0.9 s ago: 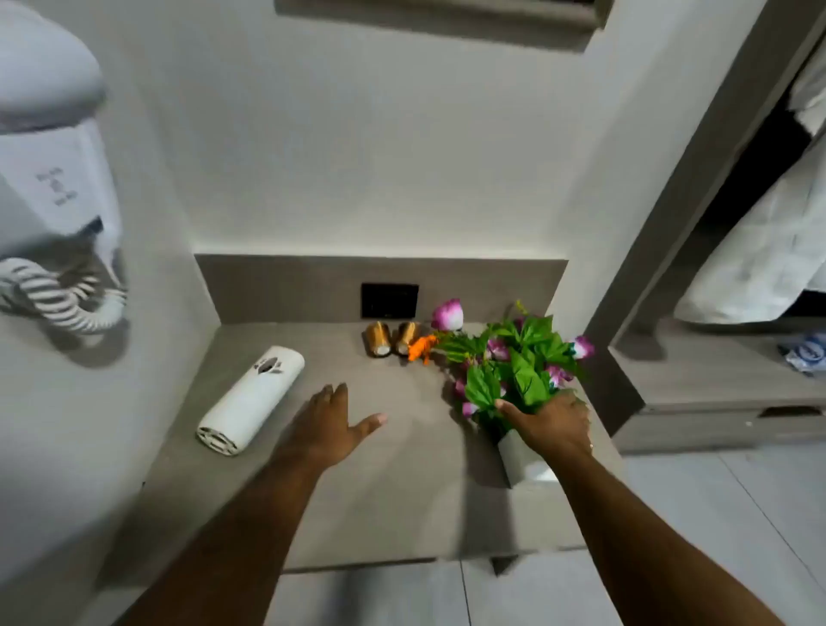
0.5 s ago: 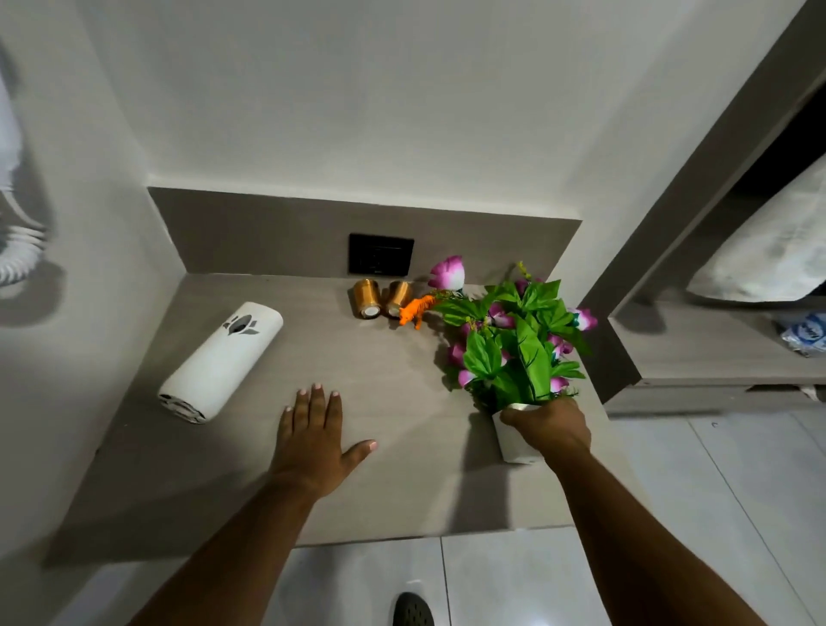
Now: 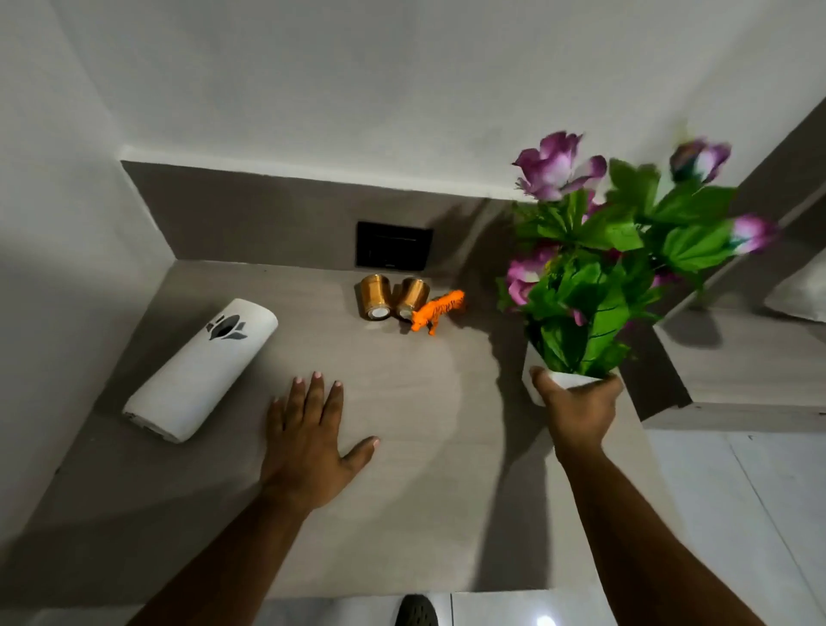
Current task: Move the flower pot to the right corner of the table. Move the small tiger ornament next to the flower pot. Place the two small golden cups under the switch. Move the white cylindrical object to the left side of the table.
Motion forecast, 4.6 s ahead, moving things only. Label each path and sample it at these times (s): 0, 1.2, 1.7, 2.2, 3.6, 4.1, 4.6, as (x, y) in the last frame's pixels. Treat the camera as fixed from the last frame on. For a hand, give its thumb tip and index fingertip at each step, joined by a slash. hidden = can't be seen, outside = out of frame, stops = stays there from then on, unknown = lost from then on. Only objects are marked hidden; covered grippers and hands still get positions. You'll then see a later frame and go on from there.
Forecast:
white pot with purple flowers: (591, 290) (591, 241) stops
small orange tiger ornament: (438, 310) (438, 310) (452, 310) (496, 318) stops
white cylinder with lotus design: (203, 369) (203, 369) (203, 369) (203, 369) (203, 369) (211, 364) (164, 259)
left hand: (372, 437)/(335, 386) (375, 416)/(338, 372) (375, 410)/(334, 357) (377, 403)/(341, 356) (346, 299)/(317, 260) (241, 368)/(216, 352) (206, 267)/(133, 246)
right hand: (534, 368)/(590, 367) (522, 317)/(569, 326) (447, 298)/(443, 321) (484, 300)/(493, 325) (389, 335)/(434, 308) (369, 382)/(417, 344) (362, 373)/(410, 333)

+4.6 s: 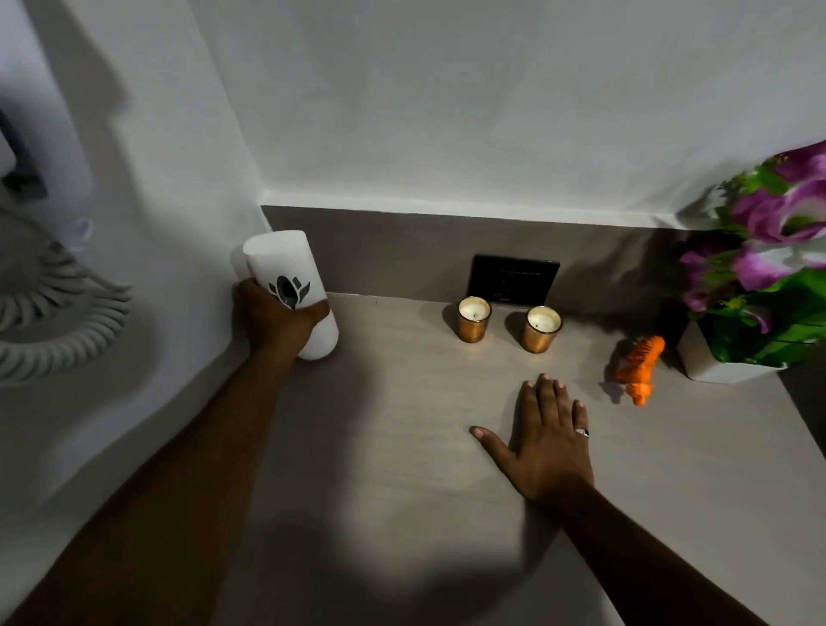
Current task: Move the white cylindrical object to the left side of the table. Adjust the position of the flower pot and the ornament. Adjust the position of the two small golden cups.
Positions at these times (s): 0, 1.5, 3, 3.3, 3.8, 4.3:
white pot with purple flowers: (759, 290) (802, 274) (786, 282) stops
small golden candle cup: (541, 328) (541, 328) (546, 327) (544, 311) stops
white cylinder with lotus design: (292, 296) (293, 293) (293, 293) (293, 293) (293, 293) (293, 269)
left hand: (329, 305)/(268, 284) (478, 452)/(447, 398) (494, 335)/(464, 316) (492, 315)/(465, 302) (385, 389)/(342, 354) (338, 300)/(282, 287)
right hand: (482, 424)/(531, 378) (702, 349)/(768, 347) (530, 335)/(566, 320) (524, 321)/(549, 311) (489, 421)/(527, 378) (487, 418)/(526, 371)

